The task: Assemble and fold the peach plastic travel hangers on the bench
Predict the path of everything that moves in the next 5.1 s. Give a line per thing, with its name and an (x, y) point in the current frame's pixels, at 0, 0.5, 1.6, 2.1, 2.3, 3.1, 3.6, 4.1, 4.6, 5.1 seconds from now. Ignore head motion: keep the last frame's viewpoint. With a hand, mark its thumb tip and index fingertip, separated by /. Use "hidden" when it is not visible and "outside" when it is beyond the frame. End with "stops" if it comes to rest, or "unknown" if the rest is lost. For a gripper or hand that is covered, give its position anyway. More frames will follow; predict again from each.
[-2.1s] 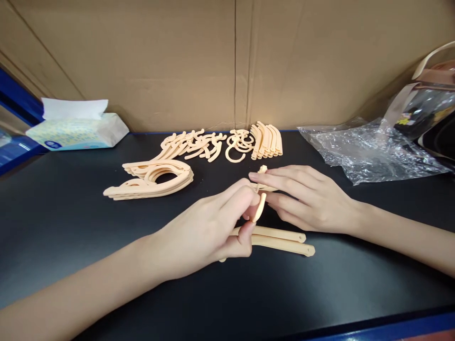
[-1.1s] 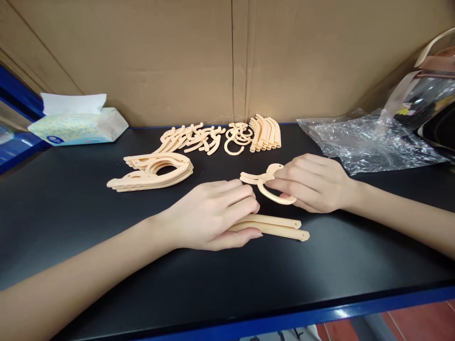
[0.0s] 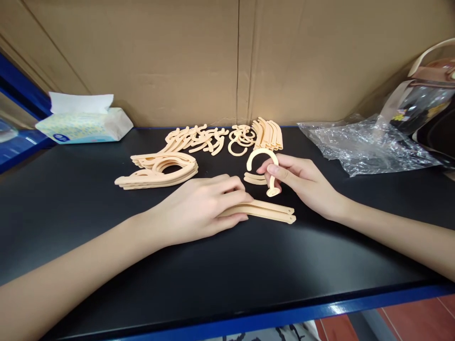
peach plastic hanger hook: (270, 166) (271, 169) (270, 170) (266, 174) (266, 173) (264, 175) (264, 177) (267, 170) stops
peach plastic hanger arm: (252, 210) (251, 210) (231, 210) (219, 197) (216, 195) (224, 204) (226, 207) (225, 200) (223, 201) (218, 194)
left hand: (245, 211)/(249, 205) (239, 216)/(227, 216) (245, 173)/(244, 192) (233, 202)/(226, 212) (230, 199)/(226, 207) (239, 212)/(229, 223) (245, 209)/(252, 205) (246, 205)/(250, 199) (253, 212)/(254, 205) (250, 212)/(257, 204)
right hand: (264, 164)/(264, 180) (263, 167)/(269, 183) (260, 175)/(260, 177) (258, 182)/(257, 180) (257, 184)/(257, 176) (258, 189)/(252, 178) (259, 190)/(253, 181) (260, 181)/(257, 173) (261, 182)/(258, 174) (259, 184)/(262, 181)

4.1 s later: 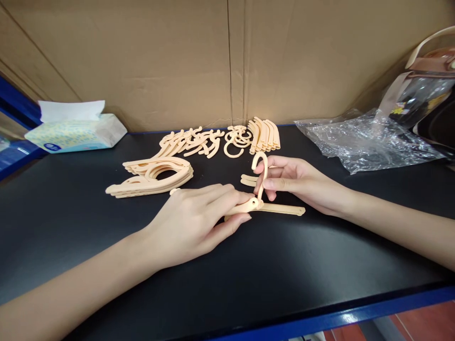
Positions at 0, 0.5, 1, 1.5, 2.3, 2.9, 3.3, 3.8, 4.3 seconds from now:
peach plastic hanger hook: (264, 172) (264, 172) (263, 174) (262, 174) (262, 176) (268, 175) (260, 179) (261, 180) (243, 179)
peach plastic hanger arm: (220, 207) (219, 207) (214, 200) (212, 198) (212, 198) (202, 202) (202, 207) (208, 217) (206, 219)
peach plastic hanger arm: (269, 207) (269, 207) (269, 207) (269, 207) (269, 207) (269, 207) (259, 211) (265, 207) (273, 220)
left hand: (244, 210)/(248, 204) (251, 217)/(253, 209) (248, 217)/(256, 208) (247, 216)/(252, 207) (249, 213)/(252, 202) (238, 204)/(245, 199) (248, 201)/(241, 216) (250, 208)/(247, 219) (246, 208)/(245, 219)
right hand: (257, 184)/(255, 175) (258, 185)/(255, 177) (256, 187)/(260, 184) (255, 197)/(261, 184) (252, 195)/(258, 183) (251, 199)/(264, 187) (246, 213)/(256, 198) (251, 214)/(249, 213) (258, 208)/(264, 219)

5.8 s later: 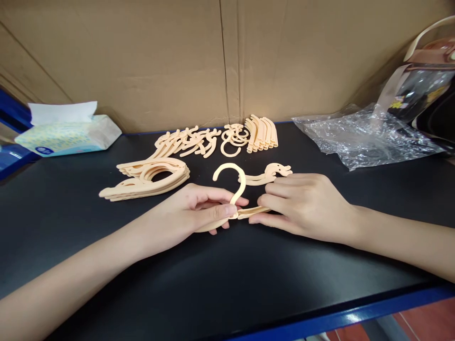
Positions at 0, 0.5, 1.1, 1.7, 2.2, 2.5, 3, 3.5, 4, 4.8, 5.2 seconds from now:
peach plastic hanger hook: (241, 182) (249, 185) (255, 187) (250, 183) (252, 176) (256, 178) (257, 182) (253, 180) (253, 182) (250, 184) (249, 186)
peach plastic hanger arm: (203, 226) (199, 226) (199, 222) (194, 221) (192, 219) stops
peach plastic hanger arm: (270, 208) (270, 210) (272, 214) (274, 218) (276, 211) (277, 210) (275, 204) (272, 193) (268, 192) (264, 193) (261, 195)
left hand: (242, 206)/(249, 208) (244, 212)/(247, 222) (249, 217)/(246, 228) (252, 215)/(235, 227) (247, 213)/(235, 225) (243, 208)/(232, 227) (238, 212)/(226, 229) (239, 213)/(218, 230) (235, 214)/(218, 230) (238, 215)/(219, 230) (239, 217)/(219, 232)
right hand: (251, 217)/(271, 211) (247, 221)/(270, 213) (247, 227)/(270, 217) (247, 227)/(273, 221) (250, 215)/(272, 215) (248, 219)/(273, 217) (248, 218)/(263, 214) (251, 214)/(259, 207) (251, 213)/(258, 206) (249, 216)/(255, 206) (251, 218)/(255, 208)

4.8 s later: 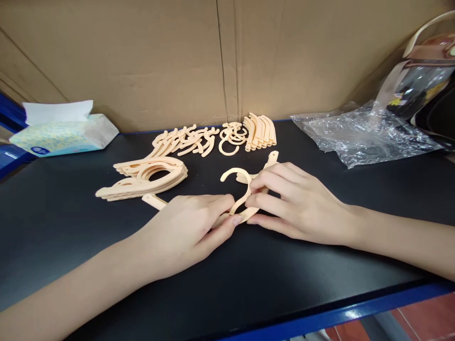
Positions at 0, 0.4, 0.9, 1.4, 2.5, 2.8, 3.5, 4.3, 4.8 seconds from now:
peach plastic hanger hook: (248, 183) (246, 185) (245, 188) (243, 190) (242, 191) (242, 191) (242, 191) (245, 191) (245, 192)
peach plastic hanger arm: (189, 214) (190, 215) (190, 216) (192, 217) (193, 218) (194, 219) (194, 219) stops
right hand: (247, 214)/(253, 205) (248, 217)/(253, 207) (247, 220)/(249, 210) (247, 218)/(251, 213) (248, 220)/(248, 213) (248, 221)/(248, 213) (249, 220)/(246, 213) (248, 220)/(251, 215) (248, 220)/(253, 215)

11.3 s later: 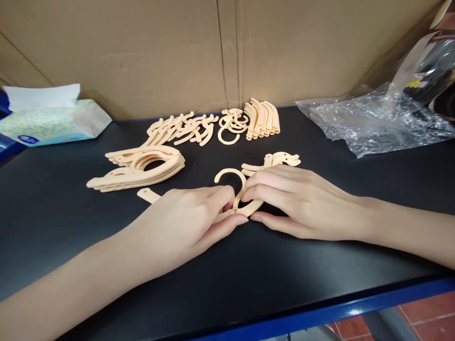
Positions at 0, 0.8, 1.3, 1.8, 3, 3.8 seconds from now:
peach plastic hanger hook: (242, 180) (254, 172) (276, 181) (264, 185) (258, 176) (254, 152)
peach plastic hanger arm: (186, 212) (178, 208) (175, 204) hidden (186, 214) (165, 200)
peach plastic hanger arm: (263, 189) (272, 187) (306, 186) (291, 180) (266, 182) (265, 192)
left hand: (241, 213)/(219, 221) (239, 204)/(224, 211) (240, 200)/(232, 212) unknown
right hand: (252, 210)/(247, 204) (250, 205)/(247, 192) (266, 200)/(253, 192) (259, 207)/(241, 196) (253, 191)/(251, 154) (254, 199)/(249, 192)

